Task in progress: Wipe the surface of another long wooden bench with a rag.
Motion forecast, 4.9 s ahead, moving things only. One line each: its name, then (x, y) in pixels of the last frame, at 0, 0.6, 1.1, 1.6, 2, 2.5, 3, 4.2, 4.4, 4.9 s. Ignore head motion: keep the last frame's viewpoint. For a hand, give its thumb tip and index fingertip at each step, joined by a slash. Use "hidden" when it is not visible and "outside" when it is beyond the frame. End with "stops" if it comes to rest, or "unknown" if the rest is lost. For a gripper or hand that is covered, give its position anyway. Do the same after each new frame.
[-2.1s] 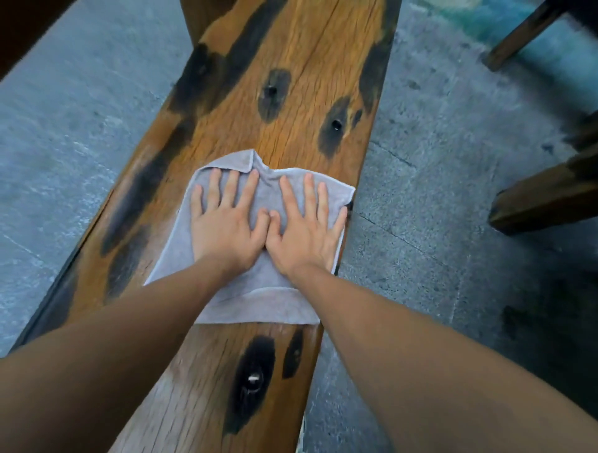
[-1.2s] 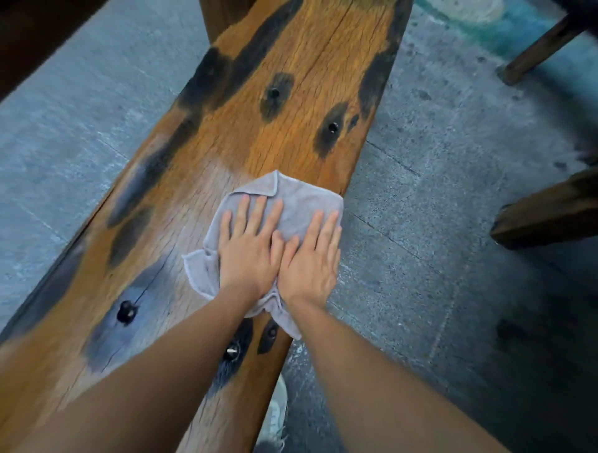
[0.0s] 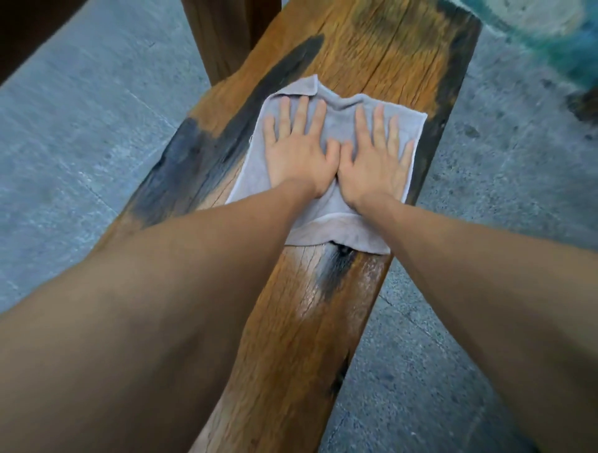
light gray rag: (332, 168) (204, 384) (208, 249) (236, 131) (238, 161) (256, 304) (289, 157) (349, 197) (360, 163) (402, 44)
left hand: (330, 137)/(317, 102) (181, 385)/(169, 333) (197, 232)/(175, 189) (196, 92)/(194, 113) (224, 153)/(200, 119) (257, 286)/(247, 233) (295, 122)/(285, 84) (365, 173)/(353, 131) (381, 135)/(366, 96) (411, 17)/outside
right hand: (350, 142)/(365, 108) (220, 361)/(234, 304) (215, 216)/(221, 168) (223, 76)/(232, 59) (251, 142)/(259, 109) (279, 287)/(303, 244) (312, 131)/(328, 95) (376, 179)/(402, 146) (385, 144)/(408, 112) (424, 22)/(442, 0)

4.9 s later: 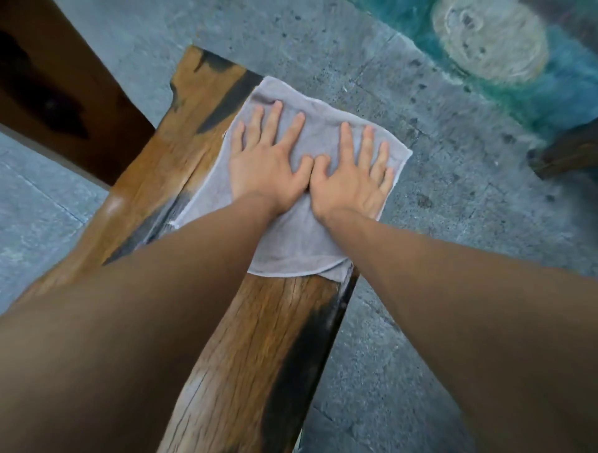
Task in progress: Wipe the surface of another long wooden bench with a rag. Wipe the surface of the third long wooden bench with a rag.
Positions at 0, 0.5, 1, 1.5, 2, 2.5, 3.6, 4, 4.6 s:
light gray rag: (304, 179) (293, 191) (230, 266) (233, 121) (239, 127) (278, 246) (496, 111) outside outside
left hand: (308, 156)/(296, 114) (285, 188)/(282, 151) (210, 234)/(171, 197) (210, 61)/(192, 55) (242, 105)/(213, 69) (274, 264)/(252, 220) outside outside outside
right hand: (327, 158)/(350, 126) (316, 186)/(337, 158) (237, 226)/(237, 183) (228, 65)/(230, 67) (258, 113)/(273, 83) (308, 263)/(318, 220) (479, 133)/(450, 129) outside outside

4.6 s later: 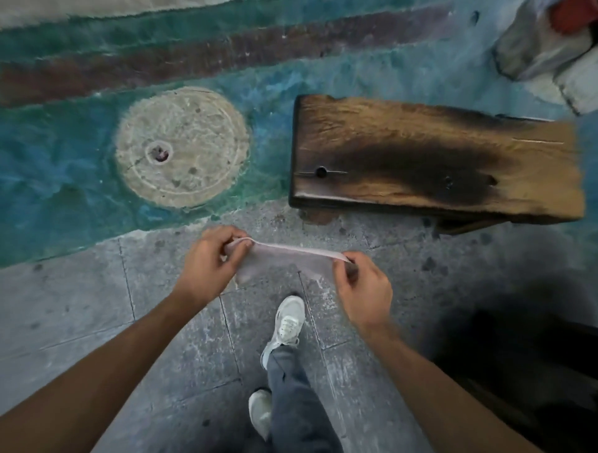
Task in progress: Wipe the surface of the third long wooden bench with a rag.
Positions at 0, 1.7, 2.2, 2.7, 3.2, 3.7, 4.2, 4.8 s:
light gray rag: (288, 259) (473, 152) (539, 170) (531, 175) (382, 164) (447, 157) (450, 156) (453, 155)
left hand: (247, 244)/(249, 245) (481, 137)/(482, 114) (575, 152)/(571, 144) (536, 168)/(547, 158) (374, 155)/(381, 145) (455, 144)/(471, 132) unknown
right hand: (340, 261)/(342, 259) (482, 144)/(488, 128) (572, 154)/(581, 148) (534, 179)/(553, 178) (375, 167)/(398, 167) (463, 148)/(486, 144) unknown

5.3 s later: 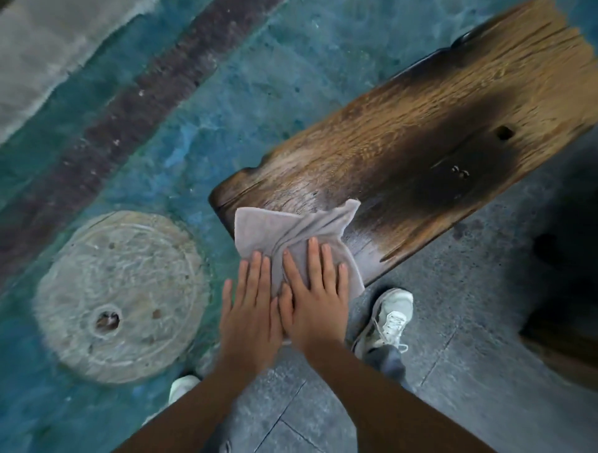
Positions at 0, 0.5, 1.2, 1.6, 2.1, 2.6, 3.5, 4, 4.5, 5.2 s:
light gray rag: (294, 252) (288, 199) (323, 168) (345, 171) (385, 202) (359, 130) (419, 96) (449, 106) (490, 92) (519, 69)
left hand: (273, 296)/(260, 261) (252, 174)/(236, 153) (311, 144)/(291, 135) (339, 159)/(312, 140) (388, 212)/(356, 194) (348, 101)/(326, 118) (421, 85)/(397, 76) (460, 110)/(429, 92) (497, 93)/(480, 63) (529, 76)/(505, 53)
right hand: (288, 290)/(290, 255) (270, 174)/(268, 148) (321, 142)/(311, 122) (343, 155)/(339, 123) (394, 203)/(389, 180) (359, 88)/(357, 96) (433, 70)/(420, 60) (465, 104)/(462, 77) (501, 83)/(514, 50) (536, 72)/(543, 46)

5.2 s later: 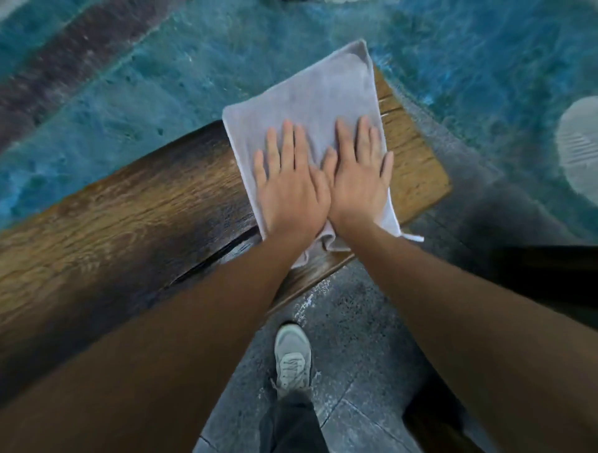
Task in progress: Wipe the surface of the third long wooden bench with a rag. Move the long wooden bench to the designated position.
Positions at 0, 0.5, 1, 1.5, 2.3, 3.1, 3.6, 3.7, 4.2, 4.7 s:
light gray rag: (313, 149) (325, 178) (335, 142) (341, 181) (291, 233) (337, 313) (583, 401) outside (556, 382) (556, 382)
left hand: (315, 163)/(293, 130) (333, 170)/(313, 131) (360, 60)/(343, 60) (385, 204)/(388, 166) (295, 170)/(261, 135) unknown
right hand: (335, 153)/(345, 121) (359, 160)/(368, 122) (387, 56)/(380, 82) (413, 199)/(444, 179) (408, 184)/(440, 184) unknown

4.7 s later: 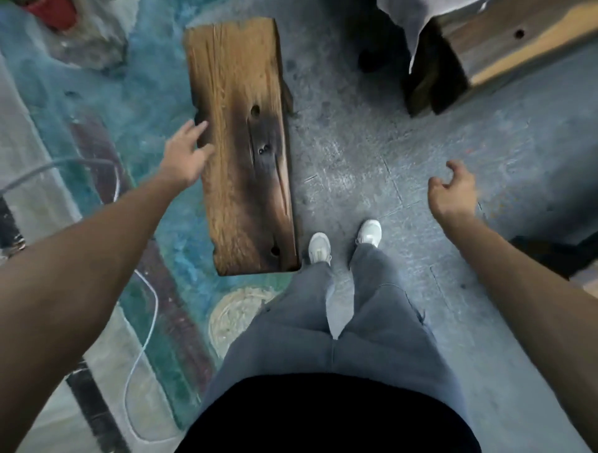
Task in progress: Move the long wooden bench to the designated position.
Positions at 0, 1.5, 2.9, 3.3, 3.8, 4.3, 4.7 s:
short backless wooden bench with a dark patch: (245, 151) (245, 151) (297, 137) (297, 138) (277, 121) (259, 132) (259, 132)
left hand: (212, 151)/(203, 131) (181, 232)/(170, 207) (275, 206)/(250, 198) (269, 207)/(249, 200) (264, 205)/(246, 200) (322, 230)/(319, 210) (442, 315)/(446, 284)
right hand: (437, 179)/(451, 166) (256, 298)/(273, 297) (358, 237)/(368, 234) (357, 238)/(372, 240) (356, 238)/(370, 240) (390, 276)/(403, 271) (493, 414)/(504, 408)

